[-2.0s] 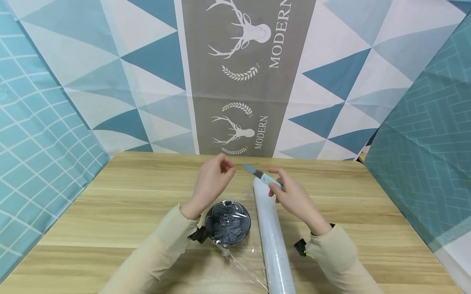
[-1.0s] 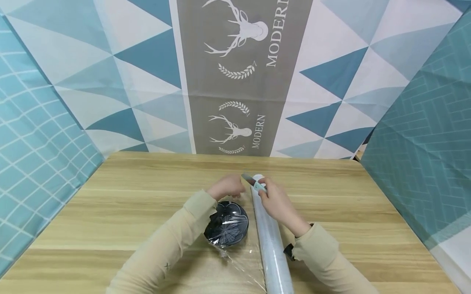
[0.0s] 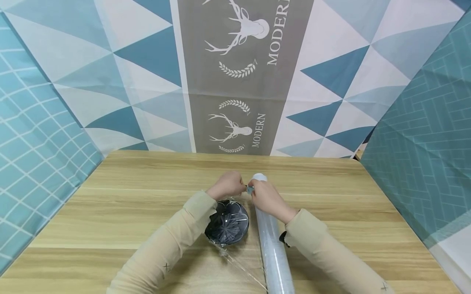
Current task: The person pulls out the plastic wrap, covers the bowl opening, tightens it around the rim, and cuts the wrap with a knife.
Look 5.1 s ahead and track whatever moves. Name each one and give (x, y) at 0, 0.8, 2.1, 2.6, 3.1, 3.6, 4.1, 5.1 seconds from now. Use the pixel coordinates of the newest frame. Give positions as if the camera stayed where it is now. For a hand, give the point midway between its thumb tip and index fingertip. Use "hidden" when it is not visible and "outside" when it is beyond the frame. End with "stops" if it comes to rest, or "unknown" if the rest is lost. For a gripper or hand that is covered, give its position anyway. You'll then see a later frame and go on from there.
mint-green folding knife: (250, 190) (257, 198) (256, 197) (259, 210) (262, 224) (267, 242) (273, 268) hidden
right hand: (248, 191) (257, 199) (255, 198) (258, 211) (262, 225) (267, 245) (272, 274) outside

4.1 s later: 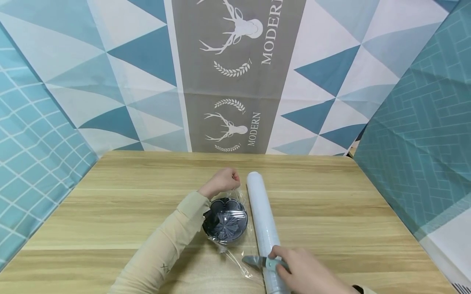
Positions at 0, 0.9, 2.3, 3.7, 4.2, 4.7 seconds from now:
mint-green folding knife: (269, 263) hidden (305, 228) (302, 238) stops
left hand: (232, 186) (230, 186) (218, 194) (235, 195) (235, 201) (228, 197)
right hand: (269, 269) outside (305, 241) (261, 209) (238, 212) (242, 211)

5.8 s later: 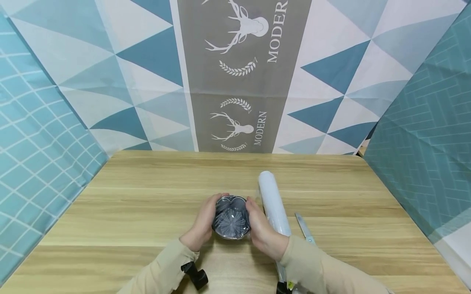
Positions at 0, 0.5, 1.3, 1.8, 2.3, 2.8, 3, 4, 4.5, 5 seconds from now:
mint-green folding knife: (309, 238) (309, 238) (309, 238) (309, 238) (309, 238) (309, 238) (309, 238) (309, 238) (313, 244) (307, 228)
clear plastic wrap sheet: (232, 219) (231, 219) (231, 219) (231, 219) (229, 221) (235, 228) stops
left hand: (220, 196) (216, 198) (217, 193) (220, 198) (216, 200) (213, 195) (216, 193) (259, 210) (270, 214) (273, 207)
right hand: (244, 202) (241, 201) (240, 208) (240, 206) (239, 208) (250, 205) (252, 206) (300, 232) (309, 248) (304, 234)

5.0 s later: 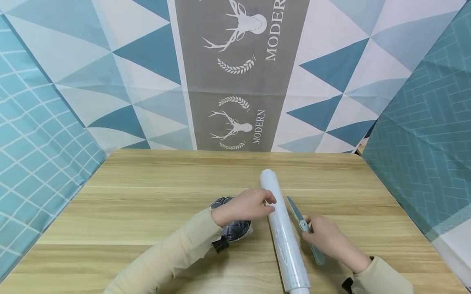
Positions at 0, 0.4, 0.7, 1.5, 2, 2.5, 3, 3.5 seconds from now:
mint-green folding knife: (305, 226) (294, 216) (292, 212) (289, 217) (292, 206) (288, 205) (281, 206) (284, 208)
left hand: (271, 205) (272, 187) (271, 201) (269, 200) (268, 195) (267, 199) (270, 208) (272, 212)
right hand: (302, 232) (291, 219) (289, 215) (283, 216) (287, 202) (289, 194) (286, 193) (285, 192)

